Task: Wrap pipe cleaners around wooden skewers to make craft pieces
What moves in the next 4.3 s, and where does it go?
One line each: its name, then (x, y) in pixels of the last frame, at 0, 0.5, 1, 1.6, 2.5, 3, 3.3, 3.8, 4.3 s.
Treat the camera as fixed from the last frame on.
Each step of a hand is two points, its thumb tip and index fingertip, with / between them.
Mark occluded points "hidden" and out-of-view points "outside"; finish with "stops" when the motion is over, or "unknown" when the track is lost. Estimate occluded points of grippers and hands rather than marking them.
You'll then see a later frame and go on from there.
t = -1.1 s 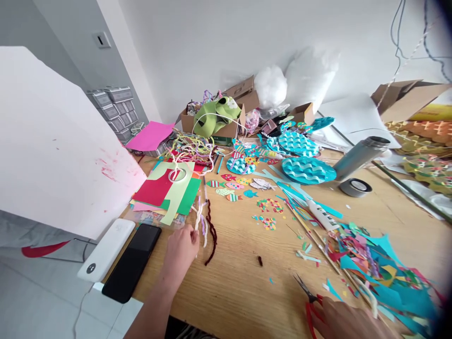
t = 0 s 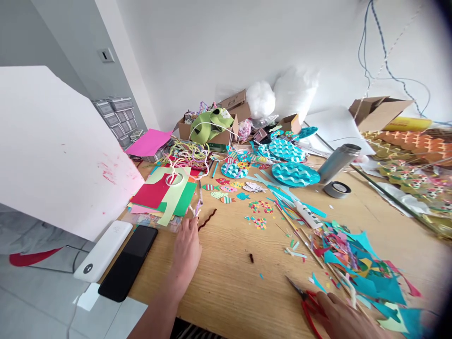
bunch of white pipe cleaners: (197, 210) (189, 235) stops
dark brown pipe cleaner: (194, 212) (194, 224) (185, 217) (227, 204) (210, 205) (220, 210) (297, 184) (260, 190) (226, 198)
dark brown pipe cleaner: (207, 220) (217, 233) (217, 233) (217, 233) (217, 233) (217, 233) (217, 233) (217, 233) hidden
wooden skewer: (297, 232) (297, 232) (288, 215) (271, 200) (219, 204) (229, 207) (205, 199) (211, 200) hidden
left hand: (191, 235)/(198, 217) (189, 228)/(189, 229) (183, 217)/(187, 219) (232, 199)/(238, 200) (210, 197)/(217, 192) (225, 205)/(226, 222) (202, 196)/(209, 189) (207, 197)/(212, 190) (226, 206)/(222, 195)

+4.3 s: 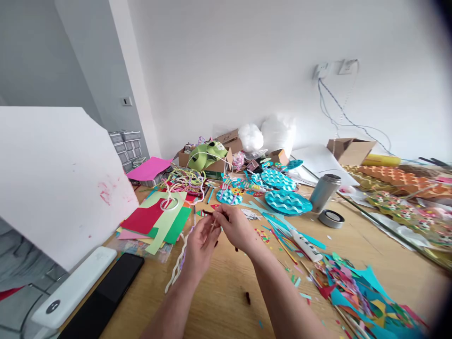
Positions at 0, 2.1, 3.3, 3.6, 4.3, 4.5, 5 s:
dark brown pipe cleaner: (218, 218) (219, 222) (213, 221) (213, 222) (210, 242) stops
wooden skewer: hidden (205, 261) (203, 255) (202, 257) (206, 222) (205, 222) hidden
left hand: (217, 227)/(214, 216) (209, 228)/(212, 219) (212, 227)/(213, 221) (211, 226)/(213, 221) (207, 230)/(210, 221) stops
right hand: (217, 212)/(217, 221) (227, 215)/(220, 208) (216, 217)/(221, 229) (217, 217)/(221, 229) (205, 219)/(213, 229) (205, 219)/(214, 230) (210, 221)/(215, 231)

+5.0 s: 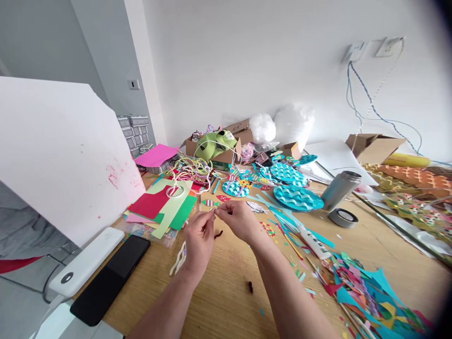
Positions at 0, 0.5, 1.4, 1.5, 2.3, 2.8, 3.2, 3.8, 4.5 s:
red-handled scissors: hidden hidden hidden hidden hidden outside outside outside (345, 301)
dark brown pipe cleaner: (218, 232) (217, 232) (222, 230) (223, 230) (228, 224) (241, 238) (239, 235) (263, 196) (266, 197)
left hand: (215, 218)/(219, 211) (216, 216)/(217, 214) (219, 215)/(215, 216) (220, 216)/(216, 217) (229, 222)/(225, 224) (242, 238)/(239, 238) (240, 235)/(237, 235) (248, 194)/(245, 190) (244, 190)/(242, 186)
right hand: (218, 211)/(222, 221) (220, 212)/(222, 221) (220, 216)/(223, 222) (221, 216)/(223, 222) (233, 225)/(233, 233) (242, 237)/(241, 246) (239, 235)/(241, 243) (299, 274)/(303, 273) (341, 305)/(332, 307)

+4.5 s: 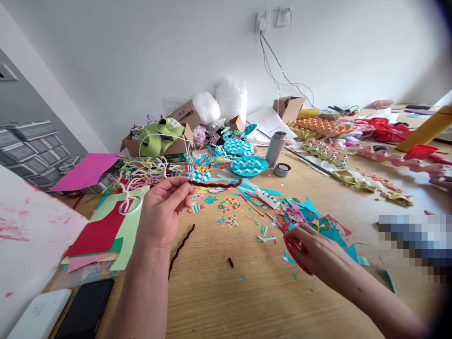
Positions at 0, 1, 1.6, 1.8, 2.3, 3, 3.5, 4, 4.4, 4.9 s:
red-handled scissors: (292, 244) (299, 227) stops
dark brown pipe cleaner: (215, 185) (218, 191) (228, 199) (213, 191) (211, 184) stops
left hand: (191, 186)/(189, 181) (194, 187)/(192, 183) (216, 193)/(215, 192) (215, 191)/(213, 191) (209, 188)/(211, 187) (210, 186)/(211, 183) (209, 187)/(208, 187) (208, 186)/(208, 188) (207, 192)/(210, 187) (209, 187)/(214, 184)
right hand: (292, 240)/(287, 245) (304, 231)/(309, 240) (238, 192)/(231, 193) (213, 193)/(213, 200) (209, 185)/(213, 194) (209, 181)/(212, 192) (208, 185)/(213, 195) (208, 185)/(214, 194) (210, 184)/(212, 193) (211, 182)/(216, 191)

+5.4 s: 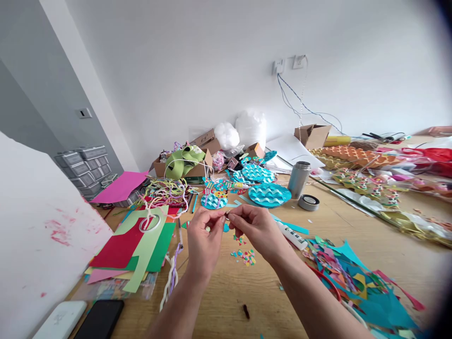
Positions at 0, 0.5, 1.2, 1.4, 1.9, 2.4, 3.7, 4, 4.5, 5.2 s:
dark brown pipe cleaner: (227, 215) (220, 214) (225, 216) (227, 217) (230, 220) (219, 218) (224, 233) (220, 208) (245, 215) (240, 206)
wooden skewer: hidden hidden (249, 266) (243, 248) (231, 212) (237, 209) (263, 257) (256, 215) (284, 223) (291, 277)
left hand: (223, 216)/(227, 215) (218, 212)/(217, 212) (231, 219)/(228, 213) (234, 227)/(235, 221) (219, 215)/(222, 216) (209, 207)/(209, 209) (204, 209)/(206, 209) (191, 201)/(190, 200) (214, 208)/(216, 210) (219, 214)/(220, 221)
right hand: (226, 214)/(229, 223) (220, 219)/(215, 219) (231, 226)/(224, 227) (236, 231)/(229, 234) (232, 227)/(236, 227) (227, 226)/(230, 240) (255, 202)/(250, 193) (245, 203)/(246, 209) (223, 218)/(216, 221) (225, 219)/(228, 231)

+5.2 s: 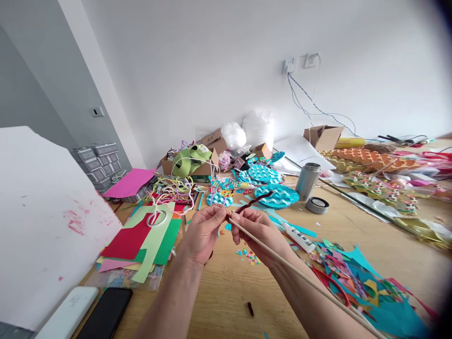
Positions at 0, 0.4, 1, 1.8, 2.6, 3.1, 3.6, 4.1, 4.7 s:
dark brown pipe cleaner: (249, 203) (252, 202) (251, 207) (239, 197) (243, 216) (241, 221) (240, 217) (234, 202) (241, 206)
wooden skewer: (300, 274) (300, 267) (298, 276) (245, 224) (242, 214) (240, 207) (251, 177) (243, 168) (257, 177)
left hand: (228, 210)/(228, 218) (232, 212)/(229, 221) (231, 214)/(233, 222) (230, 221)/(226, 217) (234, 228)/(239, 228) (225, 215)/(228, 217) (221, 210)/(219, 215) (218, 204)/(217, 206) (229, 210)/(230, 214)
right hand: (234, 215)/(236, 227) (237, 215)/(238, 229) (232, 217)/(241, 235) (253, 226)/(255, 235) (244, 221)/(237, 212) (236, 219)/(227, 218) (239, 219)/(229, 213) (240, 211)/(231, 204) (242, 203)/(243, 215)

